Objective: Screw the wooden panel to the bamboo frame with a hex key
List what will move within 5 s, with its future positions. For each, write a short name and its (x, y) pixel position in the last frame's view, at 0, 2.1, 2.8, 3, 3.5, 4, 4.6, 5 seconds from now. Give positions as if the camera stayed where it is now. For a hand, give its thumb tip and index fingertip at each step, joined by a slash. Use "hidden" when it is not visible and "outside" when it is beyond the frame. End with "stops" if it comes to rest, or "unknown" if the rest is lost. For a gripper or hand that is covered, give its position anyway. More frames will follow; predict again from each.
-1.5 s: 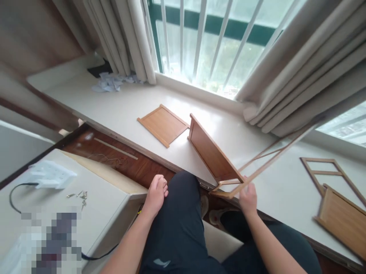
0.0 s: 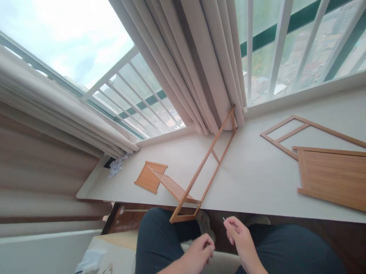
small metal hex key: (225, 221) (188, 209) (191, 212) (191, 215) (191, 211) (195, 214) (192, 207) (194, 210)
right hand: (224, 219)/(224, 226) (185, 210)/(192, 219) (191, 210)/(193, 215) (190, 213)/(193, 217) (189, 214)/(192, 216) (191, 214)/(192, 214) (195, 212)/(188, 206) (193, 213)/(191, 205)

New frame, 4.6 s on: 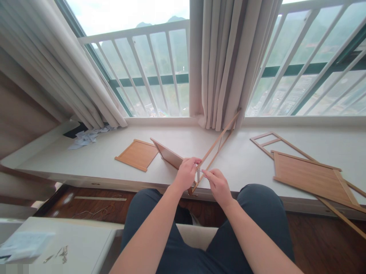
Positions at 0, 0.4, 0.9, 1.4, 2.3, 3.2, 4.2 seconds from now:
right hand: (207, 176)/(199, 171) (206, 176)/(202, 171) (205, 176)/(201, 176) (204, 176)/(202, 185) (205, 175)/(201, 181) (206, 175)/(203, 176) (207, 172)/(209, 184)

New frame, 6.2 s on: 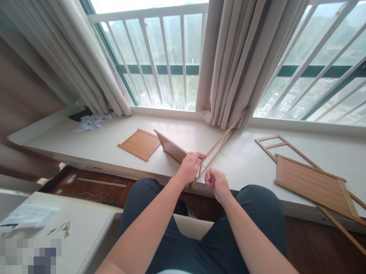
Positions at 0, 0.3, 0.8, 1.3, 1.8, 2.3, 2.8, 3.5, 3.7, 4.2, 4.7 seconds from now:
small metal hex key: (206, 170) (209, 167) (206, 177) (206, 194) (206, 196) (205, 191) stops
long bamboo frame: (221, 145) (221, 146) (218, 147) (214, 150) (215, 154) (217, 153) (220, 150) stops
wooden panel: (174, 149) (174, 149) (178, 152) (176, 153) (177, 161) stops
left hand: (199, 159)/(206, 158) (199, 159)/(206, 158) (177, 167)/(182, 168) (195, 180)/(193, 183) (198, 192)/(196, 187) (200, 191)/(197, 186) (199, 190)/(199, 186) stops
right hand: (209, 167)/(209, 179) (212, 166)/(211, 178) (209, 178)/(212, 186) (211, 195)/(213, 202) (211, 199)/(211, 204) (209, 194)/(209, 200) (208, 193)/(209, 200) (207, 194)/(208, 201) (207, 194)/(207, 200) stops

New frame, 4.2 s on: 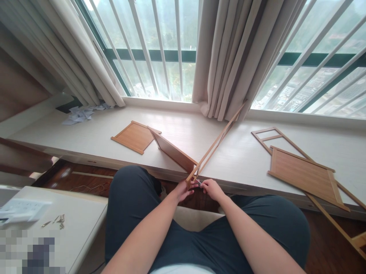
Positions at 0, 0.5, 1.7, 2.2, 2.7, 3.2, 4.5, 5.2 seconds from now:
right hand: (202, 185)/(201, 191) (201, 185)/(202, 189) (205, 182)/(204, 185) stops

